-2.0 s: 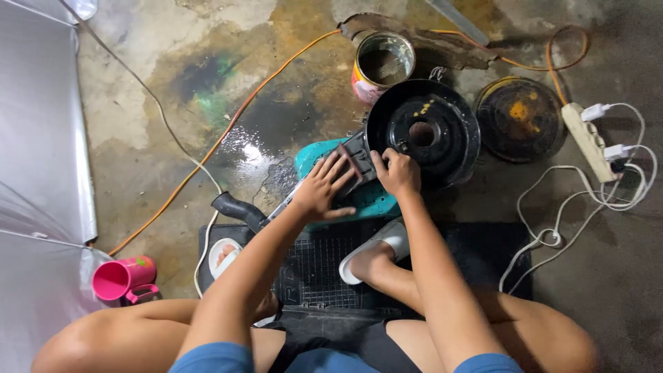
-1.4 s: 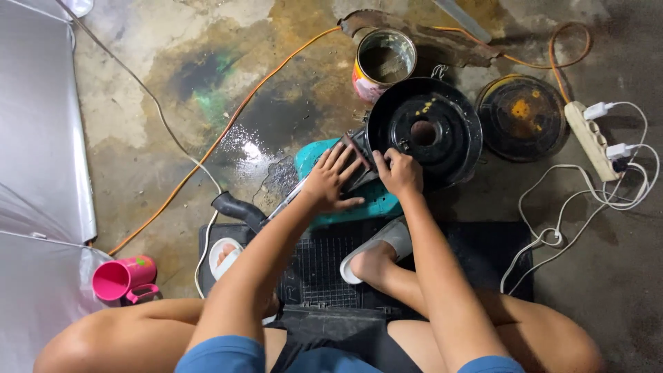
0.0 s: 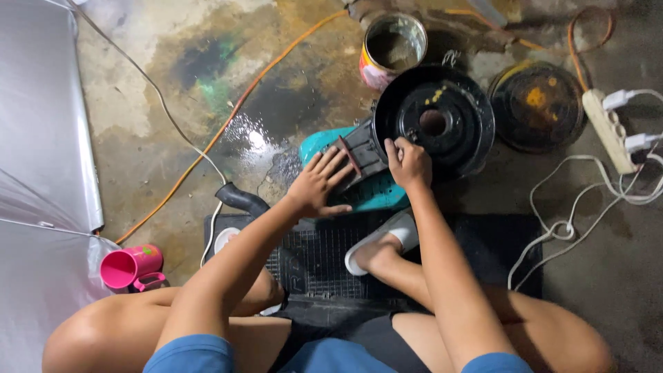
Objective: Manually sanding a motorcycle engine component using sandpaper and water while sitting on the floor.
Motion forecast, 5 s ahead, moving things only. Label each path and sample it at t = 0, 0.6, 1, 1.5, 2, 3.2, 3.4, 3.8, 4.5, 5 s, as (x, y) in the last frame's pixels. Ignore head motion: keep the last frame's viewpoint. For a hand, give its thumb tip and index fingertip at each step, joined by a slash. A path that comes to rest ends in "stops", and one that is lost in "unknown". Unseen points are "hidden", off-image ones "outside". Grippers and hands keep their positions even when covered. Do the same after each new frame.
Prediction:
folded reddish-brown sandpaper: (344, 160) (358, 147) (353, 152) (349, 154) (343, 149) (322, 164) (303, 178) (308, 150) (304, 164) (331, 152)
left hand: (351, 213)/(353, 163) (362, 195)/(364, 153) (358, 203)/(359, 160) (357, 204)/(355, 160) (356, 202)/(354, 153) (353, 203)/(333, 165) (336, 210)/(310, 176) (349, 180)/(317, 148) (335, 202)/(313, 162) (338, 198)/(342, 153)
right hand: (387, 142)/(395, 155) (383, 143)/(393, 155) (386, 143)/(397, 153) (384, 144)/(396, 151) (385, 141)/(396, 149) (390, 124)/(398, 136) (388, 124)/(397, 137) (377, 134)/(389, 145) (380, 129)/(392, 139) (385, 128)/(397, 138)

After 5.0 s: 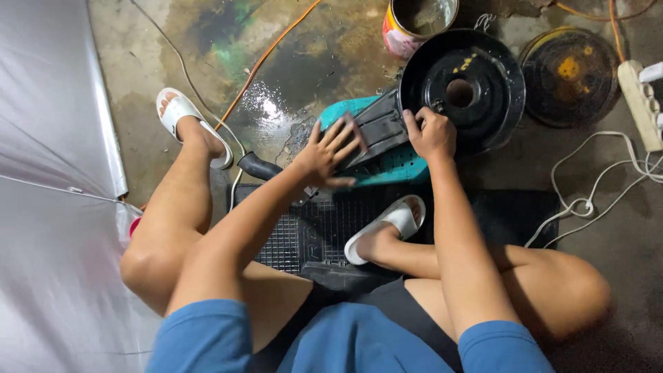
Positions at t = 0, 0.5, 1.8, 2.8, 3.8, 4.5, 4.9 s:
folded reddish-brown sandpaper: (349, 136) (360, 126) (345, 141) (356, 124) (352, 136) (350, 143) (343, 151)
left hand: (354, 183)/(360, 137) (366, 176)/(370, 130) (353, 190)/(354, 145) (371, 173)/(366, 127) (365, 183)/(361, 139) (363, 194)/(360, 148) (351, 202)/(351, 155)

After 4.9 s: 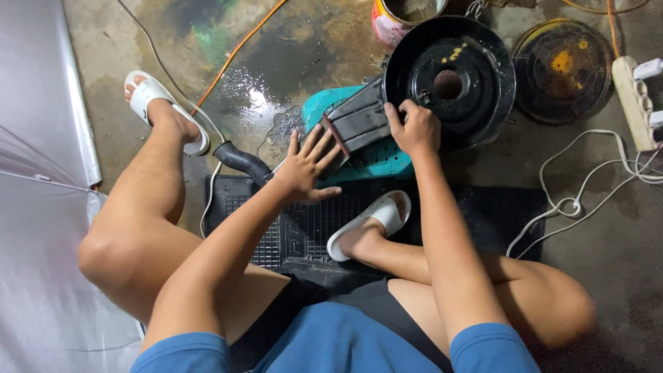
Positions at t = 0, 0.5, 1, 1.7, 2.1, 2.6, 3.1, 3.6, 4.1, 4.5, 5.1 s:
folded reddish-brown sandpaper: (330, 140) (328, 142) (329, 142) (338, 124) (332, 122) (331, 120) (330, 123) (330, 119) (333, 116) (334, 128) (334, 124)
left hand: (339, 193)/(339, 145) (334, 195)/(336, 148) (335, 196)/(338, 149) (350, 175)/(346, 129) (346, 176)/(341, 129) (345, 174)/(340, 126) (344, 175)/(339, 128) (347, 170)/(339, 123) (351, 166)/(343, 120) (348, 181)/(344, 134) (348, 173)/(344, 128)

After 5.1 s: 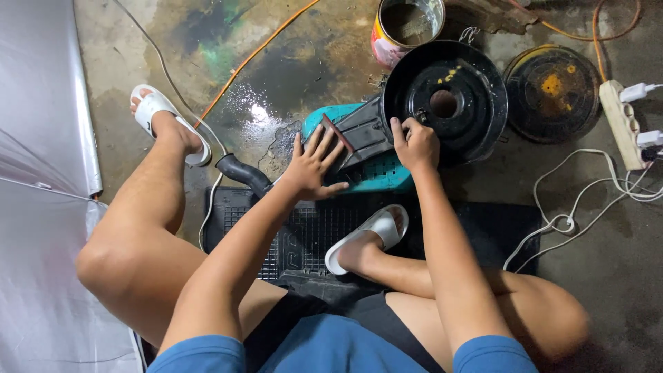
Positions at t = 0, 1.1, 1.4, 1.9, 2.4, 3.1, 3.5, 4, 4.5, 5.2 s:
folded reddish-brown sandpaper: (333, 139) (319, 157) (320, 158) (323, 153) (329, 152) (334, 156) (353, 137) (361, 129) (367, 131) (374, 123)
left hand: (346, 187)/(342, 143) (330, 208)/(329, 162) (331, 207)/(330, 162) (335, 203)/(332, 157) (339, 201)/(339, 157) (340, 205)/(343, 159) (361, 184)/(362, 141) (365, 177)/(369, 133) (371, 179)/(376, 134) (381, 171)/(383, 125)
right hand: (395, 121)/(402, 135) (397, 121)/(404, 135) (397, 120)/(404, 136) (397, 121)/(404, 137) (396, 122)/(404, 137) (401, 122)/(408, 137) (401, 120)/(407, 137) (399, 120)/(405, 139) (403, 118)/(407, 135) (413, 118)/(409, 135)

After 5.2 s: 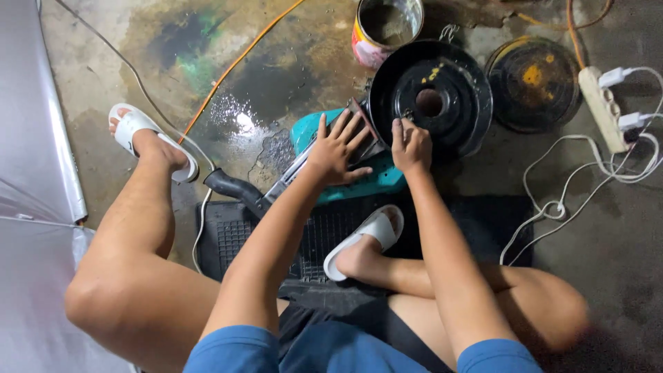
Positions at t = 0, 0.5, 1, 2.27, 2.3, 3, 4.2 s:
folded reddish-brown sandpaper: (359, 126) (358, 116) (353, 112) (345, 133) (344, 135) (348, 126) (359, 128)
left hand: (369, 174)/(368, 128) (371, 165)/(366, 117) (380, 153)/(362, 112) (372, 175)/(354, 131) (370, 180)/(354, 135) (372, 171)/(357, 127) (375, 175)/(367, 130)

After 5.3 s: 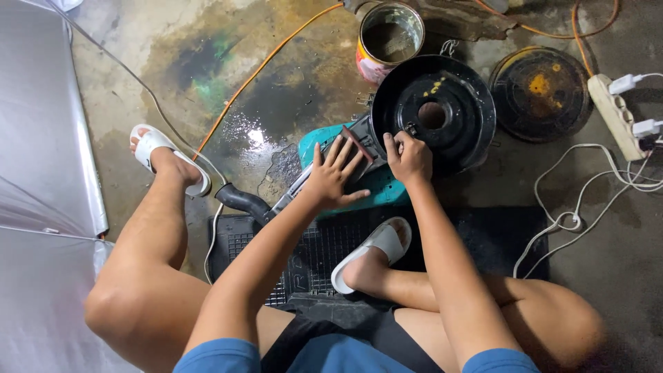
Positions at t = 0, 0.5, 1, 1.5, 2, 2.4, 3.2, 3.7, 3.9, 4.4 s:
folded reddish-brown sandpaper: (352, 149) (353, 150) (342, 164) (343, 167) (335, 169) (351, 146) (353, 150) (361, 143) (342, 163) (364, 144)
left hand: (367, 197)/(361, 152) (369, 197)/(362, 153) (356, 215)/(351, 169) (357, 217)/(352, 171) (348, 218)/(344, 172) (367, 193)/(361, 147) (364, 199)/(362, 153) (369, 192)/(371, 148) (347, 213)/(351, 168) (370, 193)/(372, 148)

